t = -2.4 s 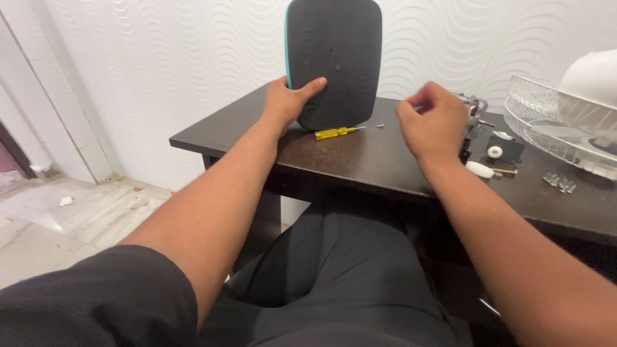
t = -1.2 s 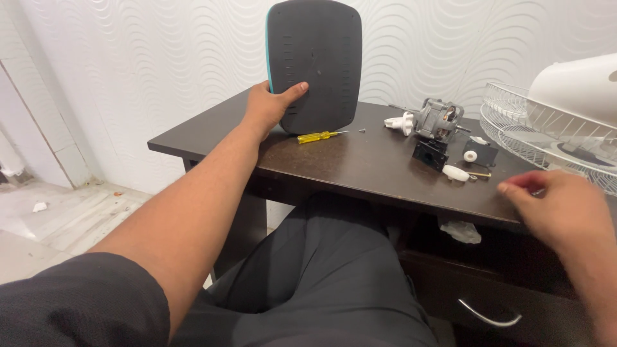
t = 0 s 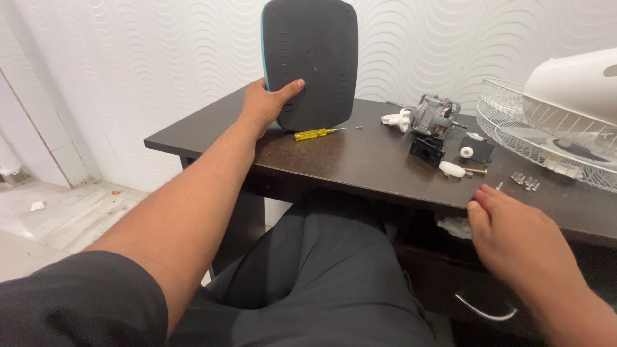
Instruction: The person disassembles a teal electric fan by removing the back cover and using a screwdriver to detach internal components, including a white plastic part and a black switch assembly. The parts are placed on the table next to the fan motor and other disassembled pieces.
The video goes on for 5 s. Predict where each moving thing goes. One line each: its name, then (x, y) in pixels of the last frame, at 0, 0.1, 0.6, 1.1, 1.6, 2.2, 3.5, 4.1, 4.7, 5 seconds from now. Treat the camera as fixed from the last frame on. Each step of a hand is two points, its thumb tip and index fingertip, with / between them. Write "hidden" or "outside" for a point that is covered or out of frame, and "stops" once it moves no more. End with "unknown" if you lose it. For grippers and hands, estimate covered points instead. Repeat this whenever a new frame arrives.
small silver screw: (359, 127) (359, 127) (359, 127) (359, 127) (359, 127) hidden hidden (508, 191) stops
right hand: (476, 204)/(479, 197) (476, 201)/(478, 197) (489, 192)/(494, 190) (485, 167)/(496, 171) (369, 126)/(363, 120) (387, 163)/(384, 159) (504, 206)/(503, 204) (488, 229)/(503, 199) (482, 224)/(499, 208) (482, 210)/(494, 202)

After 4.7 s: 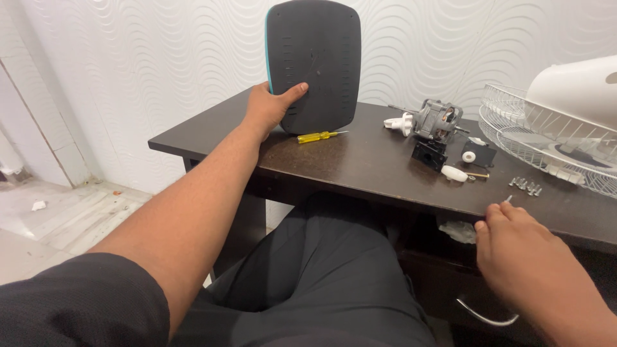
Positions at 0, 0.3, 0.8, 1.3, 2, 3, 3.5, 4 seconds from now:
teal fan base: (267, 51) (267, 51) (268, 52) (267, 51) (255, 54) hidden hidden (307, 1)
black base cover: (314, 67) (314, 67) (315, 67) (312, 67) (301, 67) (303, 61) (304, 62) (306, 66)
left hand: (304, 87)/(292, 91) (304, 88)/(292, 92) (305, 88)/(292, 93) (303, 87)/(292, 89) (285, 82)/(270, 80) (277, 84)/(255, 87) (262, 75)/(257, 85) (266, 69)/(252, 78)
right hand: (485, 229)/(501, 213) (484, 215)/(496, 207) (500, 198)/(508, 189) (491, 192)/(496, 192) (343, 93)/(347, 86) (349, 103)/(348, 105) (349, 102)/(348, 108) (341, 98)/(347, 108)

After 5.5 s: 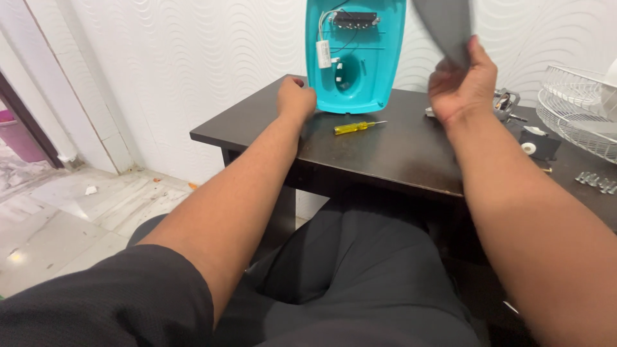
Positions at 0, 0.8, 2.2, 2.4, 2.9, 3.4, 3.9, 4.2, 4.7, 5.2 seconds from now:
black base cover: (445, 27) (538, 58) (562, 63) stops
yellow screwdriver: (356, 126) (356, 126) (356, 126) (353, 126) (359, 108) (356, 79) (368, 73) (369, 72) (369, 75) (365, 79)
left hand: (308, 90)/(299, 82) (309, 92)/(303, 79) (307, 91)/(299, 80) (305, 92)/(299, 78) (306, 88)/(291, 73) (326, 70)/(299, 51) (328, 68)/(314, 58) (335, 73)/(324, 61) (337, 87)/(321, 59) (319, 75)/(309, 51)
right hand: (475, 32)/(464, 36) (516, 44)/(539, 67) (371, 113)/(364, 116) (357, 135)/(354, 126) (365, 100)/(354, 99) (366, 90)/(353, 75) (367, 75)/(368, 68) (368, 65)/(368, 69) (364, 68)/(363, 69) (359, 77)/(359, 72)

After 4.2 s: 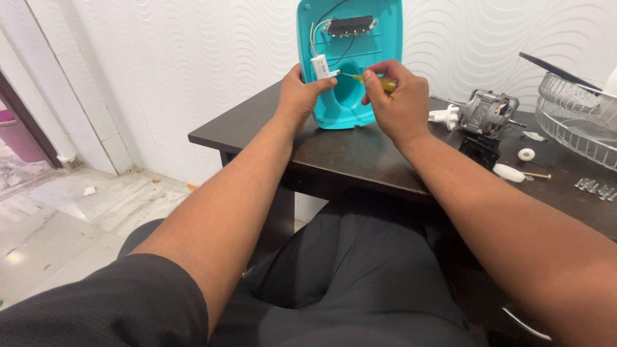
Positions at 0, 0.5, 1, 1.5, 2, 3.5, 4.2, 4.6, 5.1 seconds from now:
white cylindrical capacitor: (320, 67) (323, 72) (321, 72) (326, 83) (326, 81) (329, 78) stops
left hand: (333, 81)/(322, 68) (335, 94)/(319, 66) (318, 83)/(308, 59) (322, 87)/(314, 61) (339, 92)/(316, 61) (342, 90)/(318, 63) stops
right hand: (365, 74)/(366, 78) (361, 76)/(361, 77) (357, 85)/(356, 80) (360, 80)/(362, 81) (361, 85)/(362, 80) (361, 81)/(366, 83) (358, 80)/(364, 76) (364, 76)/(371, 80) (367, 75)/(370, 81)

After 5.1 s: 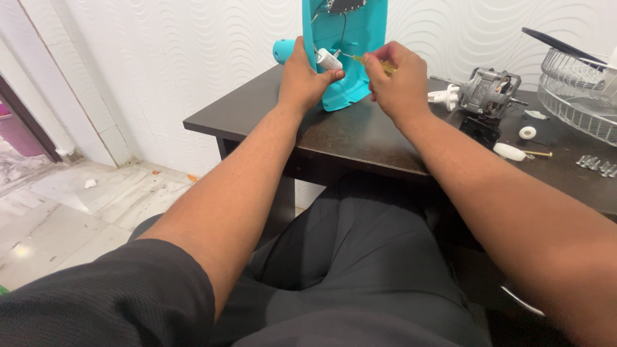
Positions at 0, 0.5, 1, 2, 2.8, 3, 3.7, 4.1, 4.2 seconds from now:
teal fan base: (343, 44) (343, 45) (343, 44) (347, 46) (370, 48) (376, 44) (372, 47) stops
yellow screwdriver: (370, 62) (370, 65) (369, 65) (361, 121) (377, 123) stops
white cylindrical capacitor: (329, 61) (329, 62) (327, 64) (332, 63) (360, 73) stops
left hand: (344, 74)/(317, 44) (344, 76)/(318, 44) (342, 78)/(318, 48) (345, 78)/(319, 51) (367, 91)/(344, 50) (367, 89)/(344, 45) (369, 94)/(345, 51) (369, 94)/(339, 51) (369, 94)/(338, 51)
right hand: (366, 56)/(369, 62) (367, 56)/(368, 63) (368, 54)/(371, 61) (347, 112)/(351, 110) (368, 62)/(371, 64) (367, 63)/(370, 65) (368, 65)/(374, 64) (376, 68)/(381, 66) (375, 69)/(381, 67)

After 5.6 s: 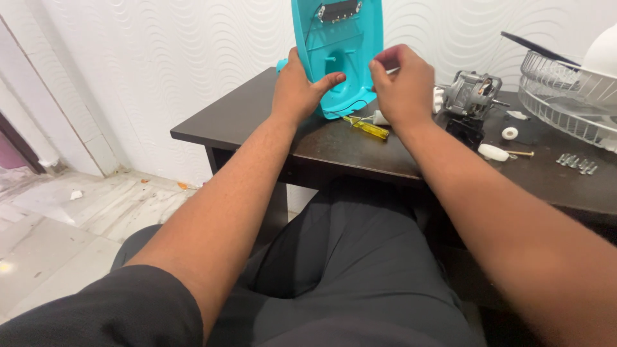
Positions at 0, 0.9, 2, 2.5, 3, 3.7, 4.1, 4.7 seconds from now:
teal fan base: (338, 52) (336, 51) (335, 48) (335, 48) (333, 49) (323, 48) (322, 45) (329, 45)
yellow screwdriver: (366, 126) (366, 126) (366, 126) (366, 126) (366, 126) (366, 126) (366, 126) (353, 106)
thin black wire: (345, 109) (345, 109) (345, 109) (345, 109) (345, 109) (345, 109) (322, 104) hidden
left hand: (346, 78)/(309, 57) (337, 69)/(307, 55) (333, 60)/(308, 55) (333, 60)/(306, 55) (326, 57)/(291, 43) (289, 51)/(265, 54) (286, 59)/(267, 57) (295, 82)/(284, 78)
right hand: (371, 62)/(377, 61) (558, 174)/(570, 174) (556, 175)/(560, 189) (556, 172)/(554, 168) (474, 164)/(471, 166) (375, 120)/(376, 115) (363, 92)/(373, 89) (359, 112)/(362, 110)

